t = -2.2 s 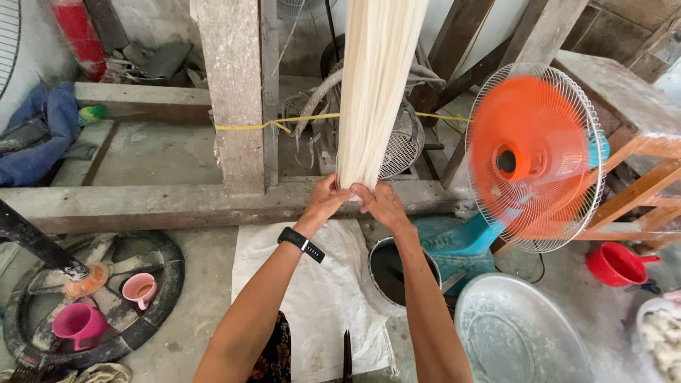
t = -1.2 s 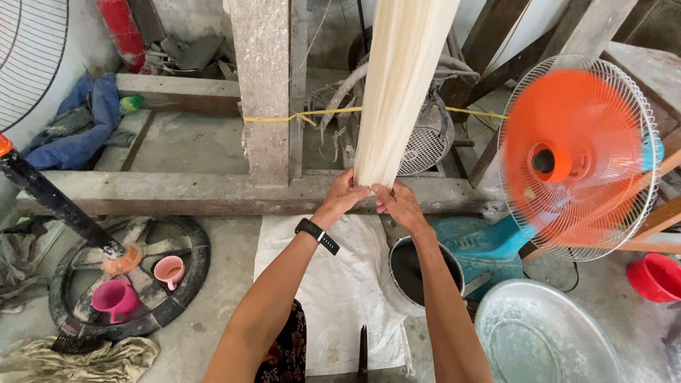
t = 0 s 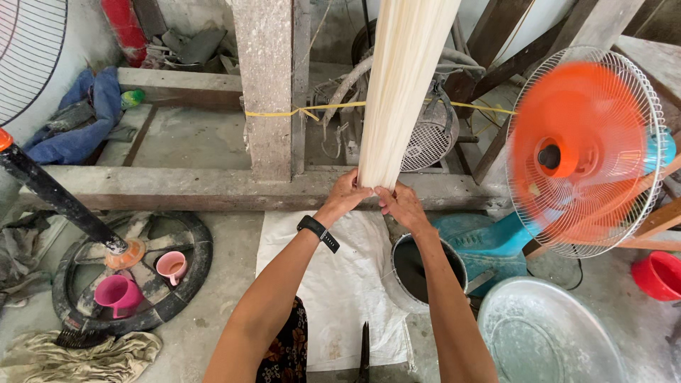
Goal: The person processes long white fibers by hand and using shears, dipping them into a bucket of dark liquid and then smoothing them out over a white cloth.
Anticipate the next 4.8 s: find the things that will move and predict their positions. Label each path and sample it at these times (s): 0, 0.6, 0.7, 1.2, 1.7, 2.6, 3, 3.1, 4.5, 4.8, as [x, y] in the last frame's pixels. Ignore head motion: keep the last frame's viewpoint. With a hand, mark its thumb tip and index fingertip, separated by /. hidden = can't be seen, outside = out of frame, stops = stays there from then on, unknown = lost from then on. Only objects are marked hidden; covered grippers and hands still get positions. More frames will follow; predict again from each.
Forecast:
bundle of long white fibers: [399, 94] [400, 98] [401, 98] [400, 97] [393, 101] [392, 109] [392, 110] stops
left hand: [381, 191]/[376, 170] [379, 191]/[374, 170] [379, 192]/[373, 172] [378, 196]/[372, 179] [372, 198]/[364, 184] [374, 201]/[369, 181] [373, 206]/[367, 189] [373, 205]/[367, 188] [370, 209]/[369, 190] [369, 210]/[367, 190]
right hand: [372, 188]/[378, 199] [370, 189]/[377, 199] [370, 189]/[377, 200] [368, 191]/[376, 202] [364, 194]/[372, 205] [363, 198]/[372, 211] [364, 200]/[374, 214] [364, 201]/[374, 213] [363, 206]/[373, 217] [361, 207]/[373, 220]

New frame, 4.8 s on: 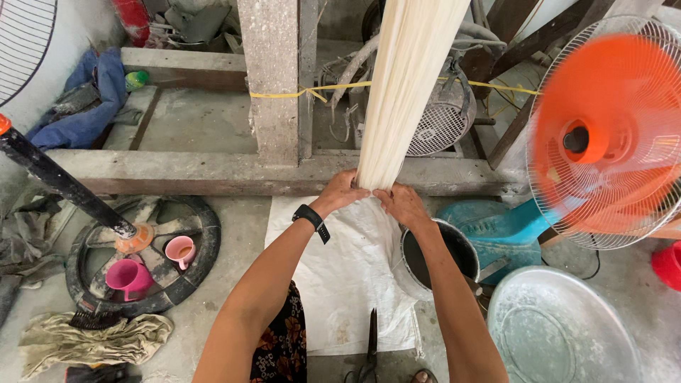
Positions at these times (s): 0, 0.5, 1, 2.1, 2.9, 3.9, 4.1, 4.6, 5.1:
left hand: [378, 196]/[377, 175] [378, 196]/[377, 176] [379, 198]/[377, 176] [377, 205]/[375, 189] [377, 207]/[373, 191] [375, 209]/[375, 192] [374, 209]/[374, 193] [378, 205]/[373, 186] [374, 205]/[372, 194]
right hand: [370, 193]/[382, 206] [369, 193]/[382, 210] [369, 196]/[381, 212] [365, 199]/[383, 216] [365, 200]/[386, 214] [363, 206]/[385, 216] [361, 200]/[381, 205] [369, 195]/[382, 203] [370, 192]/[384, 203]

